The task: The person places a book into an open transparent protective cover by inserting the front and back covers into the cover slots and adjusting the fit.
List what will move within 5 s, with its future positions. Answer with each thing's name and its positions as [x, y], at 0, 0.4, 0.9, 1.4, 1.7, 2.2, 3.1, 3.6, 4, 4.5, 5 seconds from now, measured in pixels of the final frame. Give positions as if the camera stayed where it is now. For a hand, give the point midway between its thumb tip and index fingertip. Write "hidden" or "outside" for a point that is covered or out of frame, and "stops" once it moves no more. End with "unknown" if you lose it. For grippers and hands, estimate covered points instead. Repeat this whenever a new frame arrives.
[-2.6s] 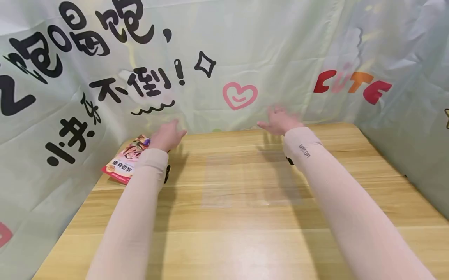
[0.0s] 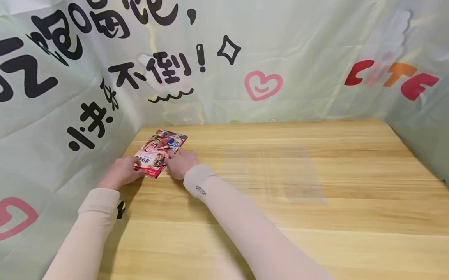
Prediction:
red illustrated storybook: [160, 152] [162, 155] [163, 164] [161, 170] [158, 175] [159, 176] [158, 187] [157, 189] [155, 190] [161, 187] [161, 187]
left hand: [146, 170] [145, 170] [146, 172] [147, 172] [148, 172] [149, 171] [161, 168] [169, 170] [171, 170] [144, 176] [140, 187]
right hand: [167, 165] [170, 171] [155, 189] [158, 195] [175, 179] [175, 181] [165, 190] [165, 200] [163, 200] [178, 186] [179, 189]

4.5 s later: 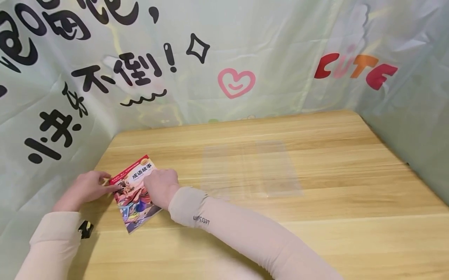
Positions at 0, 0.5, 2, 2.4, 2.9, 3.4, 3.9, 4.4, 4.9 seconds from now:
left hand: [119, 183] [114, 195] [119, 189] [118, 189] [118, 188] [116, 187] [114, 179] unknown
right hand: [154, 191] [155, 194] [155, 202] [154, 202] [155, 202] [155, 203] [154, 207] stops

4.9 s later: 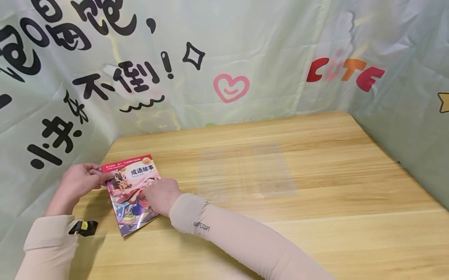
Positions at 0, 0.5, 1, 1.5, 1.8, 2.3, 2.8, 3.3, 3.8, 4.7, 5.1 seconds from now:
red illustrated storybook: [133, 194] [135, 190] [140, 184] [147, 179] [153, 178] [163, 173] [175, 166] [200, 144] [221, 137] [238, 140] [249, 142]
left hand: [112, 175] [114, 168] [115, 158] [122, 150] [129, 147] [138, 142] [150, 139] [177, 150] [200, 164] [222, 168] [234, 170]
right hand: [154, 210] [156, 209] [165, 187] [173, 153] [176, 146] [182, 142] [192, 133] [222, 118] [243, 114] [261, 118] [271, 120]

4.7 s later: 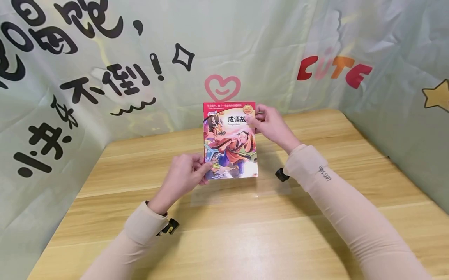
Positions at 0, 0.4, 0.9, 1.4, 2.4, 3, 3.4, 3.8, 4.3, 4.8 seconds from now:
red illustrated storybook: [230, 141] [241, 142] [254, 148] [260, 154] [263, 164] [262, 168] stops
left hand: [214, 169] [227, 170] [240, 179] [248, 183] [249, 189] [248, 192] stops
right hand: [252, 118] [263, 120] [269, 124] [275, 129] [277, 143] [276, 147] [275, 149] [276, 149] [276, 150] [272, 145]

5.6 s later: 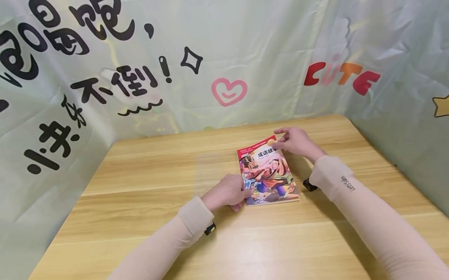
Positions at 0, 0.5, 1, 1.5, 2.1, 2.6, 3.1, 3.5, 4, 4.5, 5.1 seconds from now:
transparent plastic book cover: [219, 167] [219, 167] [219, 167] [219, 167] [219, 167] [219, 167] [224, 177] [222, 177] [220, 176] [214, 178] [209, 177]
left hand: [252, 199] [254, 198] [250, 189] [232, 168] [228, 174] [225, 173] [228, 171] [227, 171] [228, 176] [227, 170] [227, 168]
right hand: [277, 140] [283, 141] [285, 141] [278, 137] [264, 138] [257, 138] [250, 141] [243, 145] [240, 153] [239, 159] [241, 160]

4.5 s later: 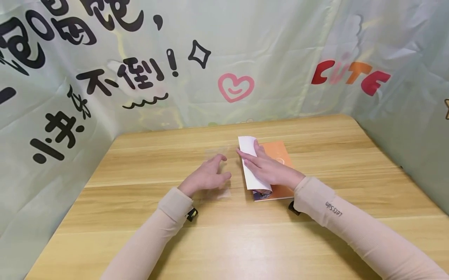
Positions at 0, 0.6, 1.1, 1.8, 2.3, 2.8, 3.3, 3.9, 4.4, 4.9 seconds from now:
transparent plastic book cover: [232, 172] [226, 170] [225, 170] [217, 172] [219, 173] [219, 173] [218, 174] [219, 175] [216, 176] [212, 179]
left hand: [232, 167] [232, 165] [232, 165] [232, 167] [233, 169] [233, 171] [233, 173] [233, 173] [230, 176] [228, 176]
right hand: [245, 156] [246, 157] [246, 160] [239, 166] [239, 166] [240, 165] [240, 164] [237, 166] [236, 166] [233, 166]

